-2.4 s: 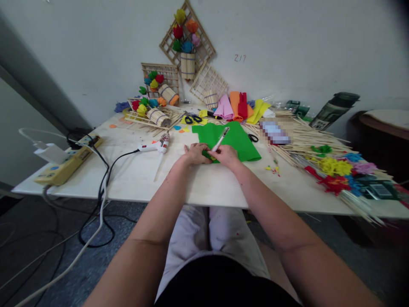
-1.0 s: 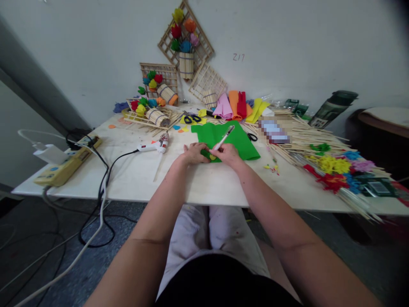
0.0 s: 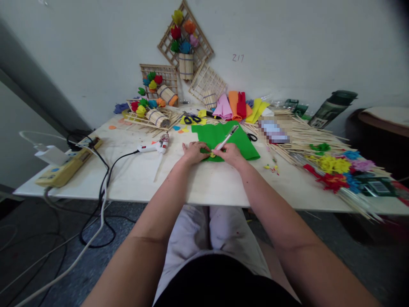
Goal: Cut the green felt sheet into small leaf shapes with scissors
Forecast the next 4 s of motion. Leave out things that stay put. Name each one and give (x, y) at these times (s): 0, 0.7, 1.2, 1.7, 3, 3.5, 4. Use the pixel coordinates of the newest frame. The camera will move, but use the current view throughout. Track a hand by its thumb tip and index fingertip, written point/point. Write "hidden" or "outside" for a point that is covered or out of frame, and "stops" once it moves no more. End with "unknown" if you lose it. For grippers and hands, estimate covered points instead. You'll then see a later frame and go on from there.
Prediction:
white pen: (226, 138) (223, 141) (223, 139) (222, 140) (230, 137) (235, 139) (233, 148)
small yellow leaf-shaped template: (212, 155) (212, 155) (212, 155) (212, 155) (206, 147) (209, 148) (215, 147)
left hand: (210, 155)/(210, 152) (209, 155)/(209, 152) (210, 155)/(209, 152) (209, 155)/(209, 152) (209, 147)/(203, 146) (214, 151)/(208, 148) (222, 147)/(213, 148)
right hand: (212, 151)/(213, 152) (209, 155)/(211, 155) (212, 153)/(214, 154) (210, 155)/(212, 155) (215, 148)/(216, 150) (222, 143)/(221, 144) (219, 147)/(217, 142)

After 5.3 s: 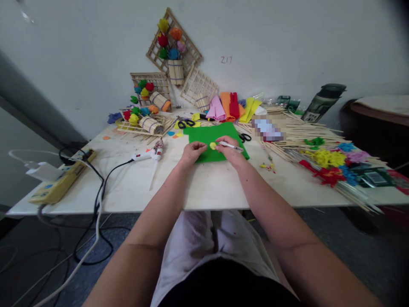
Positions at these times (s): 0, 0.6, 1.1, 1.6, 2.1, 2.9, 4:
white pen: (230, 146) (233, 145) (222, 152) (216, 152) (215, 153) (222, 153) (219, 154)
small yellow leaf-shaped template: (213, 146) (216, 143) (210, 154) stops
left hand: (209, 147)/(206, 149) (212, 163)/(207, 150) (209, 162)/(204, 148) (207, 161)/(206, 152) (207, 160)/(207, 154) (206, 159)/(207, 155) (205, 157)/(206, 155)
right hand: (214, 147)/(215, 143) (217, 144)/(219, 141) (211, 155)/(210, 151) (212, 156)/(209, 153) (212, 156)/(209, 154) (215, 155)/(211, 151) (211, 158)/(209, 153)

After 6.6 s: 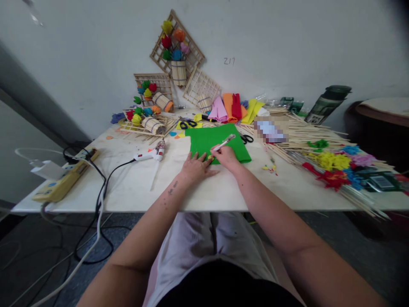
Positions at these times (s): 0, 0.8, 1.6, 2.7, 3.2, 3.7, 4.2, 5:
white pen: (223, 143) (223, 140) (216, 141) stops

